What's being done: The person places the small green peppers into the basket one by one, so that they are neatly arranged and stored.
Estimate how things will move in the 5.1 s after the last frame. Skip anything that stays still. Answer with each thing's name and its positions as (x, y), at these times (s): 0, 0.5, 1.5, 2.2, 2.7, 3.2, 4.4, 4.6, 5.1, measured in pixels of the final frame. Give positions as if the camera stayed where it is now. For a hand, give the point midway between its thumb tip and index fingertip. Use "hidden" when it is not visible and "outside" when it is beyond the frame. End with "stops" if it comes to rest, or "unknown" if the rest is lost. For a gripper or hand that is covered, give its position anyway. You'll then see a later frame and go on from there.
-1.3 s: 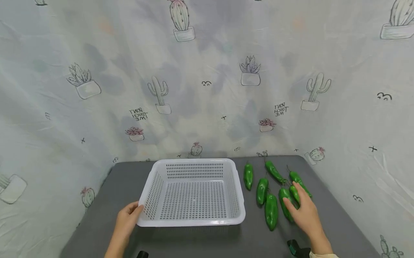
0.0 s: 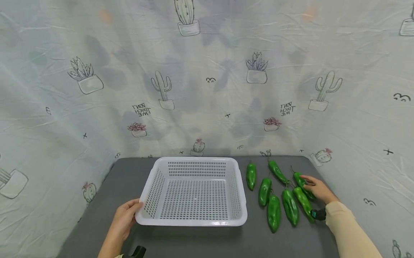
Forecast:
dark green pepper: (303, 185) (303, 185) (307, 187) (305, 179) (284, 168) (258, 162) (199, 169) (192, 172) (177, 185)
right hand: (302, 183) (300, 183) (301, 183) (299, 173) (280, 163) (254, 156) (192, 164) (184, 168) (169, 182)

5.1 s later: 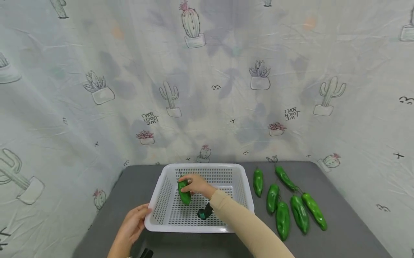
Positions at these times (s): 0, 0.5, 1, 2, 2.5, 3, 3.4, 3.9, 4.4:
dark green pepper: (184, 191) (179, 198) (175, 203) stops
right hand: (176, 188) (171, 197) (168, 202) (174, 191) (191, 176) (214, 162) (236, 157) (268, 159) (298, 169)

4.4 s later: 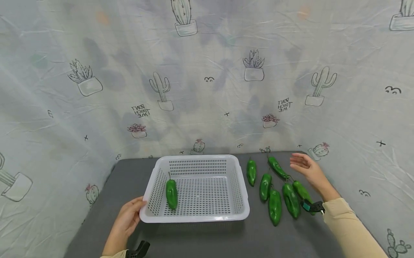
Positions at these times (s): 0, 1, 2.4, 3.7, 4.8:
light green pepper: (303, 195) (304, 198) (295, 179) (224, 165) (188, 180)
right hand: (291, 161) (297, 191) (290, 173) (218, 159) (180, 176)

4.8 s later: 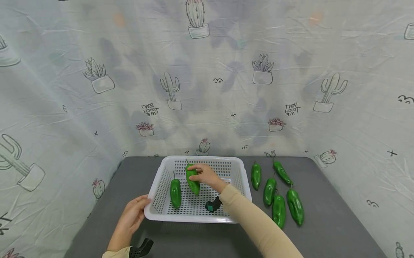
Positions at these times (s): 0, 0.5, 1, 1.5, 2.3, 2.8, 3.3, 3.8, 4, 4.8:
light green pepper: (193, 179) (189, 190) (188, 194) stops
right hand: (185, 176) (180, 186) (179, 191) (177, 193) (181, 185) (198, 173) (218, 162) (250, 156) (266, 157) (294, 191)

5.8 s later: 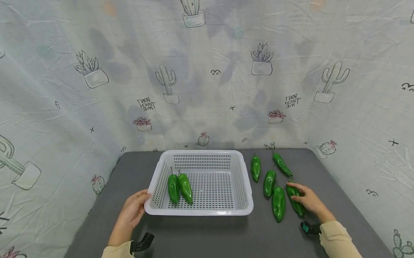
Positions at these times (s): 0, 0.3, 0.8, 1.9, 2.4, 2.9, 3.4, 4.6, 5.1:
large green pepper: (296, 200) (295, 198) (291, 188) (260, 169) (241, 166) (217, 169) (200, 176) (194, 188) (192, 189)
right hand: (288, 192) (288, 192) (288, 180) (257, 161) (236, 158) (211, 162) (192, 172) (186, 185) (184, 185)

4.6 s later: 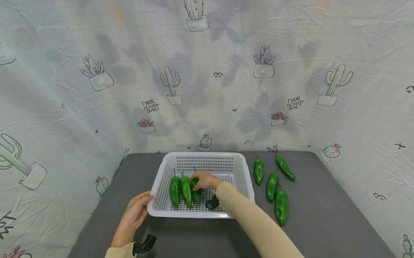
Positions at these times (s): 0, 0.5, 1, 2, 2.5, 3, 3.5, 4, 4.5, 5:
right hand: (189, 186) (187, 187) (188, 184) (212, 164) (234, 157) (260, 164) (275, 184) (276, 197) stops

